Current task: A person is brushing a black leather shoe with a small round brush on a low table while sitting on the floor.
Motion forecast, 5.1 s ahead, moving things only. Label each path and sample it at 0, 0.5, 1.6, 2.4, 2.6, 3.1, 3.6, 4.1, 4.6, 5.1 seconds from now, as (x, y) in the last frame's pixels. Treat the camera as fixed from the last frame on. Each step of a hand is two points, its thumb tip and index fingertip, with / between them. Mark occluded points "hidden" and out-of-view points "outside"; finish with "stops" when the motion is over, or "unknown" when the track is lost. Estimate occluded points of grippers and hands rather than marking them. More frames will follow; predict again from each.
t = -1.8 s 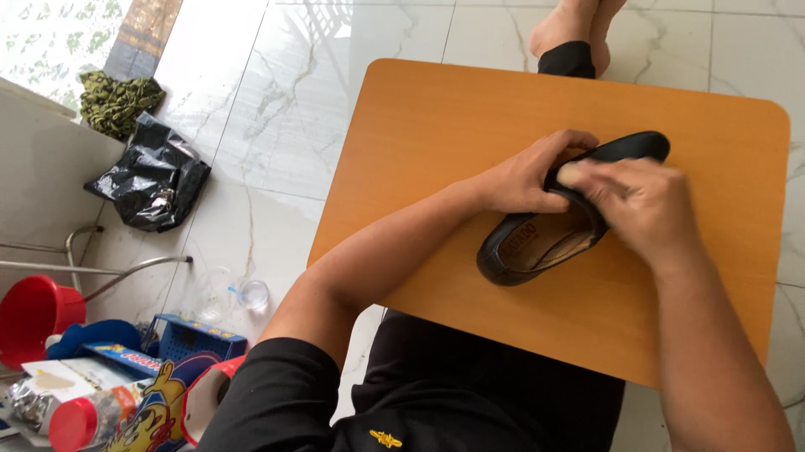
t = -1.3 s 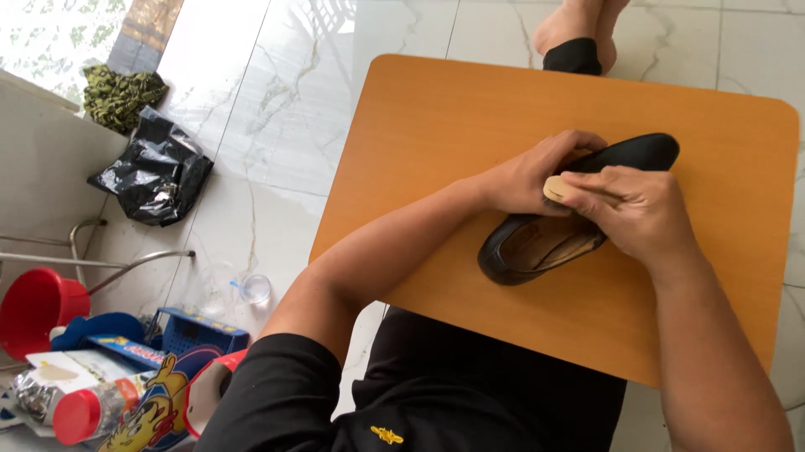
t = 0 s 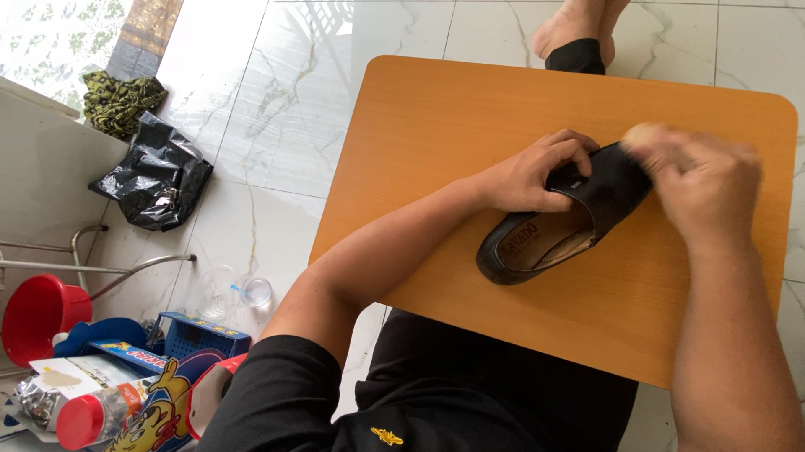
small round wooden brush: (642, 138) (662, 130) (667, 120) (665, 135) (674, 133) stops
right hand: (633, 144)/(659, 137) (652, 132)/(683, 124) (674, 126)/(689, 118) (676, 128)/(685, 137) (687, 126)/(692, 138) (682, 125)/(691, 138) stops

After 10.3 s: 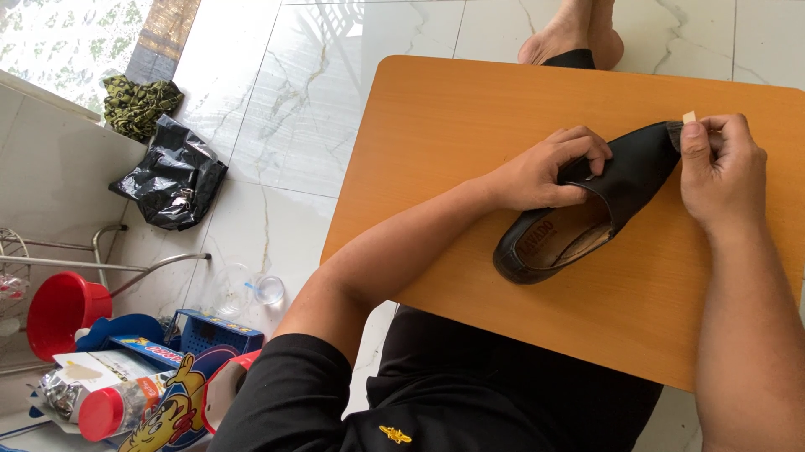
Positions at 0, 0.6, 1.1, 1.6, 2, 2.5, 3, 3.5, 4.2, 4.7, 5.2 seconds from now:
small round wooden brush: (682, 129) (681, 129) (682, 128) (680, 129) (681, 129) (681, 129) (680, 129) (681, 130) (680, 130) (679, 129) (648, 149)
right hand: (691, 122)/(699, 132) (691, 122)/(699, 133) (690, 122)/(699, 133) (689, 120)/(697, 131) (690, 122)/(697, 130) (690, 123)/(697, 134) (689, 122)/(697, 134) (689, 123)/(698, 132) (688, 124)/(697, 135) (687, 123)/(695, 134) (660, 136)/(681, 131)

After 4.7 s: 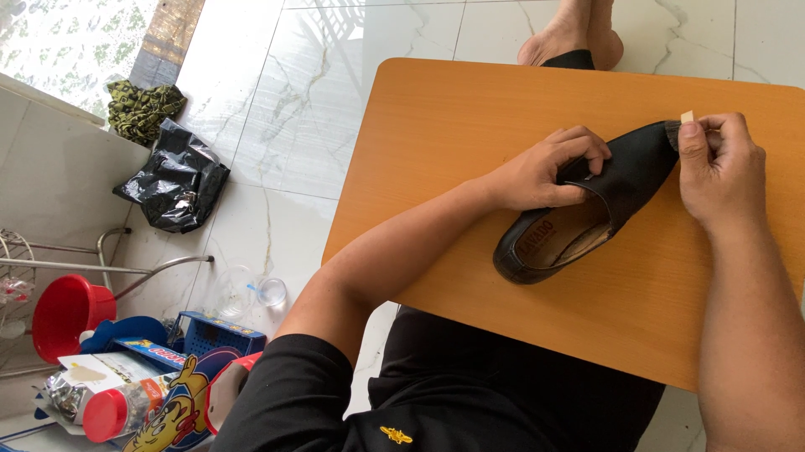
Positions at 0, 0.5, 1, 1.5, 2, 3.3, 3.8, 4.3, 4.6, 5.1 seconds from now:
black leather shoe: (591, 201) (589, 200) (581, 200) (581, 197) (586, 199) (579, 200) (580, 189) stops
small round wooden brush: (679, 128) (648, 148) (653, 130) (665, 128) (644, 153) (638, 155) (650, 140) (626, 170) (629, 162) (631, 163)
left hand: (579, 193)/(588, 176) (579, 194)/(586, 175) (569, 191)/(578, 171) (570, 188)/(577, 170) (571, 187)/(581, 170) (567, 193)/(575, 173) (568, 180)/(592, 152) (566, 185)/(604, 131) stops
right hand: (687, 122)/(695, 132) (660, 134)/(681, 130) (645, 130)/(676, 136) (661, 120)/(687, 136) (634, 144)/(664, 151) (633, 150)/(662, 150) (645, 141)/(672, 150) (629, 164)/(653, 170) (640, 150)/(657, 162) (643, 154)/(656, 164)

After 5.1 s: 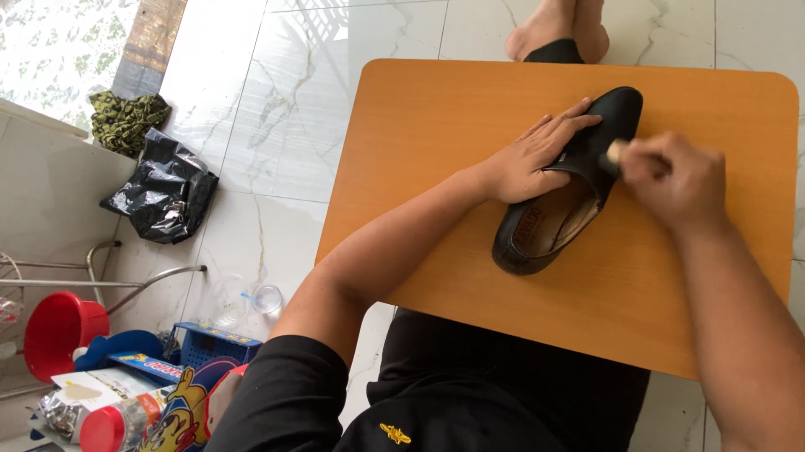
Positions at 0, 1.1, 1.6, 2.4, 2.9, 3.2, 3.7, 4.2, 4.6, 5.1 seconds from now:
small round wooden brush: (616, 154) (599, 176) (625, 145) (606, 175) (615, 172) (596, 188) (588, 194) (584, 193) (616, 170) (584, 192)
right hand: (628, 145)/(641, 155) (604, 168)/(618, 166) (632, 146)/(637, 151) (631, 165)/(631, 178) (643, 157)/(639, 173) (623, 171)/(618, 180) (613, 179)/(614, 185) (608, 174)/(610, 185) (635, 156)/(642, 167) (604, 171)/(617, 185)

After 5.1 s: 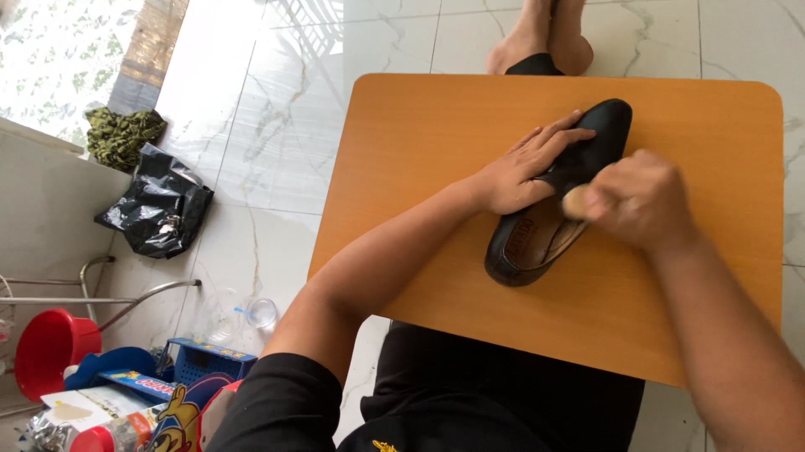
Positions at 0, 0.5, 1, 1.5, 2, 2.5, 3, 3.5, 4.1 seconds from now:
small round wooden brush: (577, 202) (583, 204) (586, 203) (575, 200) (613, 167) (631, 148) (592, 176) (581, 197) (618, 147)
left hand: (547, 188)/(586, 135) (548, 188)/(587, 135) (552, 185)/(588, 133) (543, 190)/(586, 137) (550, 187)/(587, 136) (550, 190)/(593, 138) (546, 194)/(580, 153) (552, 183)/(551, 170) (554, 182)/(549, 167)
right hand: (596, 181)/(609, 195) (602, 184)/(614, 198) (602, 182)/(617, 198) (590, 180)/(612, 196) (616, 162)/(634, 180) (625, 143)/(648, 170) (594, 162)/(627, 190) (589, 185)/(609, 194) (617, 141)/(635, 165)

